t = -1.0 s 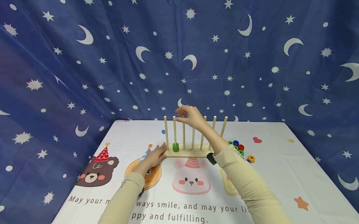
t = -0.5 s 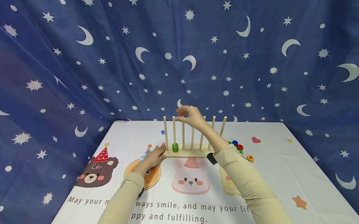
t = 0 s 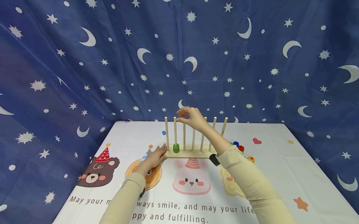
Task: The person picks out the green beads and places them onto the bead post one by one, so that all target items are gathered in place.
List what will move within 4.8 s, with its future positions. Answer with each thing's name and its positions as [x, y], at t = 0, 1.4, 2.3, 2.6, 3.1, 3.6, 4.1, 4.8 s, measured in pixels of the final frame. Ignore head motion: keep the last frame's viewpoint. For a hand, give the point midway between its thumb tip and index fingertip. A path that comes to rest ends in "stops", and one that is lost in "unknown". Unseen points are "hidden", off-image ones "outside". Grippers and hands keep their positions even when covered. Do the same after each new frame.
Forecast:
right hand: [176, 116] [179, 122] [184, 134] [185, 136] [189, 139] [197, 142] [205, 147] [219, 152]

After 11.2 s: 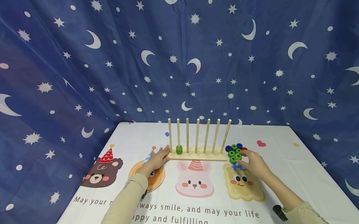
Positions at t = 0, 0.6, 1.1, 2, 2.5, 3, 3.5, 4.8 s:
green bead: [238, 157] [228, 157] [222, 157] [214, 158] [206, 156] [200, 153] [194, 147] [187, 136]
right hand: [237, 158] [227, 158] [221, 158] [212, 159] [206, 157] [199, 153] [193, 148] [187, 136]

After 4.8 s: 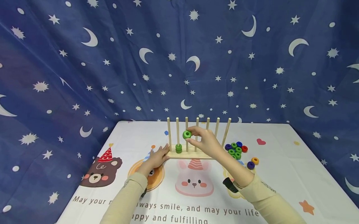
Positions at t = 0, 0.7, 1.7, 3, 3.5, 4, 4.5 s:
green bead: [187, 134] [181, 122] [178, 116] [178, 144] stops
right hand: [186, 135] [180, 122] [176, 117] [179, 116] [182, 120] [189, 129] [206, 140]

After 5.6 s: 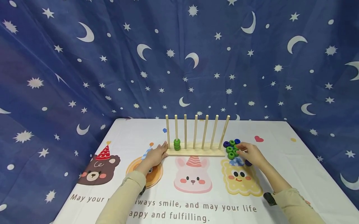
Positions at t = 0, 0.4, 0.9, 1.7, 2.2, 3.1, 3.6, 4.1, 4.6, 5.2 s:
green bead: [236, 152] [236, 152] [236, 152] [236, 152] [236, 153] [237, 155] [237, 155] [236, 156] [234, 154] [226, 152]
right hand: [236, 149] [236, 152] [235, 153] [235, 153] [236, 154] [236, 156] [236, 156] [236, 156] [233, 155] [225, 153]

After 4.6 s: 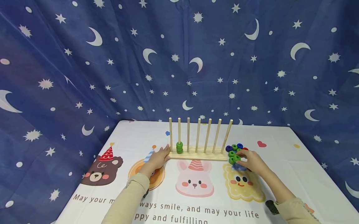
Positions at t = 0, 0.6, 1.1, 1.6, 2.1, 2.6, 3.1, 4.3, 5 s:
green bead: [236, 158] [228, 156] [221, 155] [214, 149] [203, 146] [196, 141] [188, 129] [180, 114] [179, 123]
right hand: [236, 159] [228, 157] [221, 155] [213, 149] [202, 146] [194, 141] [187, 130] [179, 115] [178, 117]

